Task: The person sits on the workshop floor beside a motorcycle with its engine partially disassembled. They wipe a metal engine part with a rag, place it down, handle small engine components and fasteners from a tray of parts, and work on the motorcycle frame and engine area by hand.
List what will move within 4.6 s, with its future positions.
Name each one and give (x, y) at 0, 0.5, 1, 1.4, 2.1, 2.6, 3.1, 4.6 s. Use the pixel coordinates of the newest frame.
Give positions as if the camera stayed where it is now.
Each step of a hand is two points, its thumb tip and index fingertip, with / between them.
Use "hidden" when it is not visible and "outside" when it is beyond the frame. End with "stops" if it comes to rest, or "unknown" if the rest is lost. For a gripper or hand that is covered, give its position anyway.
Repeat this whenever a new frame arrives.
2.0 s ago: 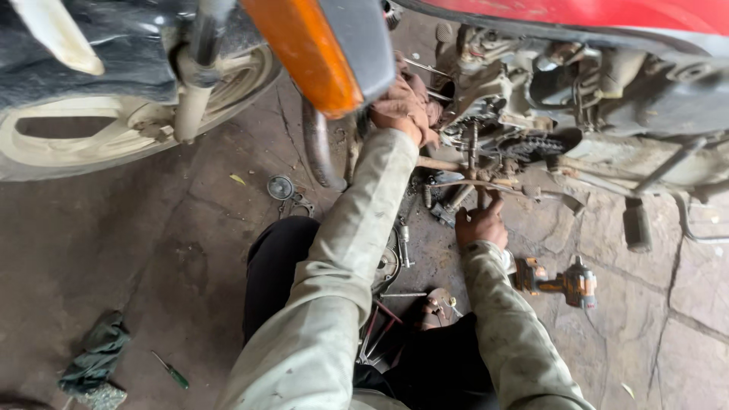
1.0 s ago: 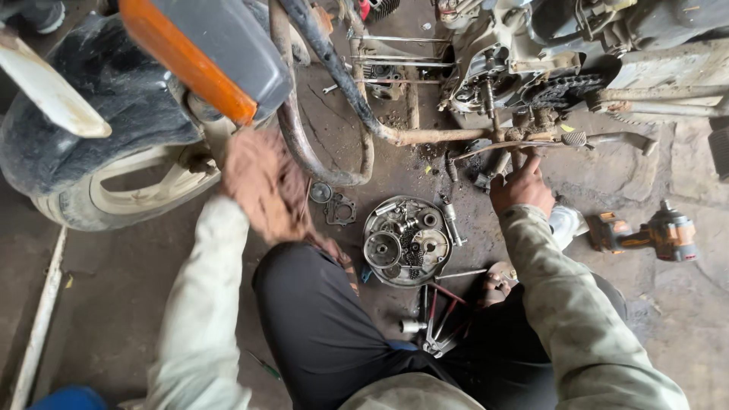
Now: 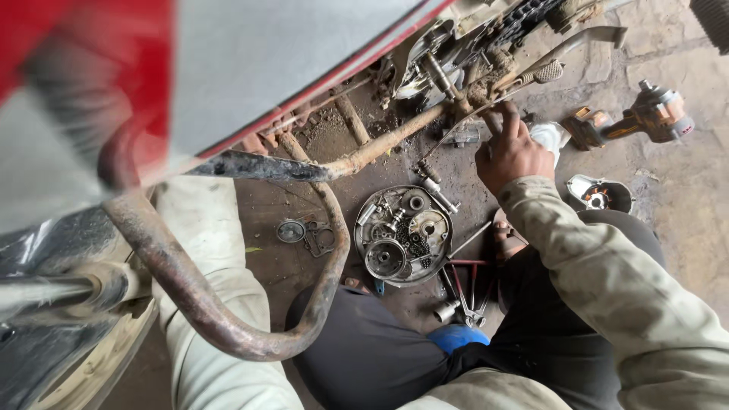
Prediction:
reddish-brown rag: (256, 142) (222, 118) (202, 109) (197, 245) (206, 194) (205, 186) (214, 168) (205, 167)
left hand: (175, 56)/(164, 55) (184, 85)/(173, 78) (169, 88)/(177, 82) (152, 235)/(160, 213) (151, 183)/(173, 160) (181, 161)/(191, 154) (199, 158)/(196, 145) (207, 151)/(212, 146)
right hand: (487, 145)/(490, 108) (486, 143)/(495, 95) (475, 126)/(489, 86) (422, 90)/(411, 53) (412, 89)/(412, 41) (410, 102)/(414, 53) (328, 114)/(341, 52) (353, 85)/(337, 87)

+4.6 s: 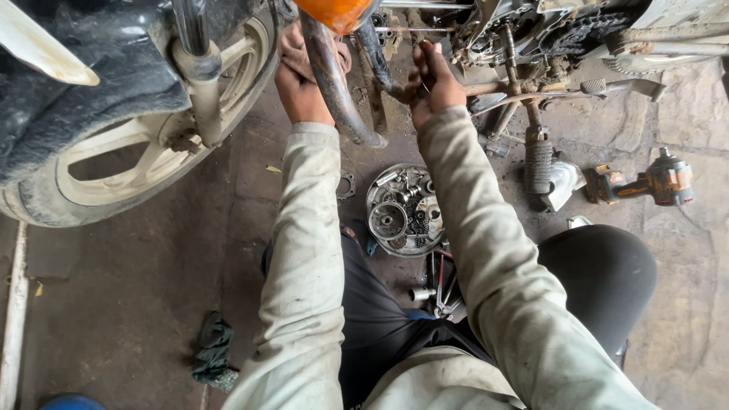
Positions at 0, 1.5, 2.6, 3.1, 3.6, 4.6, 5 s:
left hand: (314, 37)/(319, 36) (299, 42)/(303, 37) (308, 38)/(309, 34) (312, 32)/(314, 23) (318, 26)/(328, 19) (312, 35)/(309, 26) (314, 36)/(317, 29)
right hand: (439, 48)/(424, 47) (443, 25)/(451, 19) (421, 54)/(403, 36) (506, 88)/(508, 51) (497, 94)/(493, 60) (450, 78)/(463, 17) (435, 64)/(450, 35)

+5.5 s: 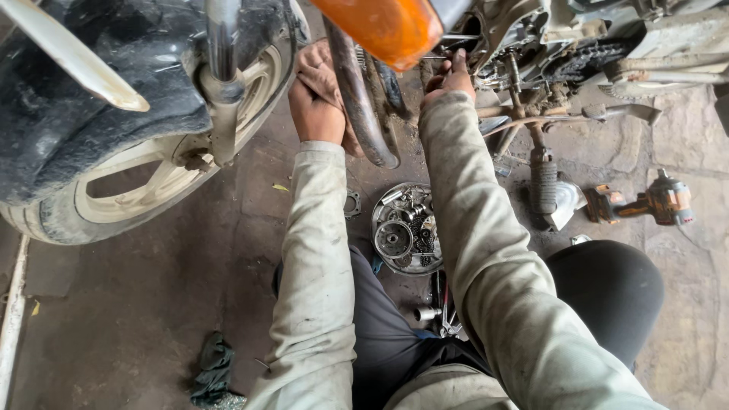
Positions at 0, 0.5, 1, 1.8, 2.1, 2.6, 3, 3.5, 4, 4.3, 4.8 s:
reddish-brown rag: (322, 74) (321, 78) (324, 77) (327, 73) (321, 72) (289, 120) (465, 234) (425, 9) (423, 27) (416, 34) (387, 36)
left hand: (319, 55)/(332, 64) (319, 65)/(324, 65) (320, 64)/(325, 65) (328, 60)/(334, 62) (322, 62)/(327, 63) (293, 63)/(294, 66) (495, 226)/(481, 207) (424, 16)/outside (407, 37)/(404, 17) (399, 35)/(394, 17) (384, 12)/outside
right hand: (463, 40)/(453, 47) (448, 56)/(442, 63) (421, 54)/(417, 56) (412, 43)/(409, 51) (454, 64)/(444, 67) (525, 167)/(502, 143) (472, 300)/(441, 247) (508, 135)/(543, 119) (500, 142)/(540, 135) (500, 148)/(538, 135) (499, 150)/(537, 138)

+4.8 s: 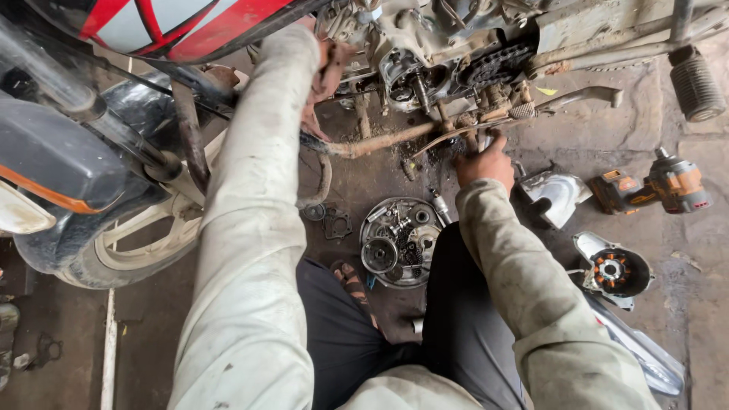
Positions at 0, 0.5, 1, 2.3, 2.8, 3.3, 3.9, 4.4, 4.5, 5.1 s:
reddish-brown rag: (326, 77) (307, 77) (336, 83) (247, 298) (327, 314) (358, 295) (446, 196) (398, 266) (406, 282) (416, 275)
left hand: (315, 60)/(306, 49) (309, 64)/(297, 58) (366, 76)/(352, 75) (186, 292)/(184, 273) (320, 308)/(318, 305) (358, 329)/(345, 304) (279, 294)/(275, 292) (275, 284)/(269, 285) stops
right hand: (455, 158)/(496, 138) (456, 156)/(498, 137) (459, 157)/(497, 137) (458, 147)/(501, 127) (347, 376)/(311, 313) (381, 321)/(348, 292) (482, 168)/(476, 164) (391, 251)/(395, 233) (392, 267)/(395, 247) (405, 279)/(408, 268)

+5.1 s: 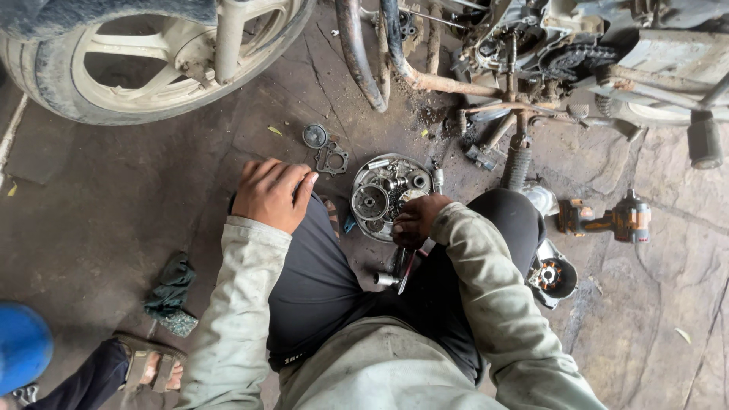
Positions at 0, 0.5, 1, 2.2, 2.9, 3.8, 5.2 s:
reddish-brown rag: (410, 231) (410, 225) (409, 208) (416, 200) (436, 193) (476, 94) (509, 176)
left hand: (314, 176)/(305, 175) (315, 179)/(308, 175) (314, 179)/(308, 176) (313, 178)/(307, 175) (350, 182)/(341, 179) (505, 111)/(499, 119) (511, 140)/(502, 136)
right hand: (401, 231)/(402, 223) (403, 228)/(400, 209) (401, 198)/(403, 191) (403, 186)/(412, 172) (469, 165)/(463, 154) (503, 191)/(509, 183) (540, 194)/(543, 188)

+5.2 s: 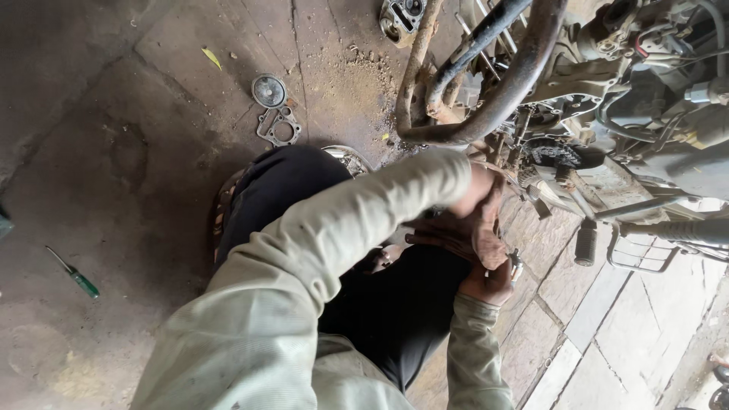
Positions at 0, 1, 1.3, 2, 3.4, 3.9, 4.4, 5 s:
reddish-brown rag: (469, 231) (459, 231) (459, 232) (462, 232) (498, 233) (468, 255) (457, 250) (471, 265)
left hand: (489, 205)/(481, 196) (507, 83)/(494, 82) (508, 87)/(495, 88) (502, 82)/(494, 87) (484, 193)/(478, 199) (426, 224)/(423, 226) (416, 223)/(418, 211) (437, 256)/(456, 251)
right hand: (485, 254)/(488, 249) (484, 257)/(494, 242) (484, 254)/(494, 241) (484, 257)/(492, 240) (470, 250)/(503, 239) (445, 251)/(457, 244) (447, 250)/(452, 245) (447, 262)/(454, 255)

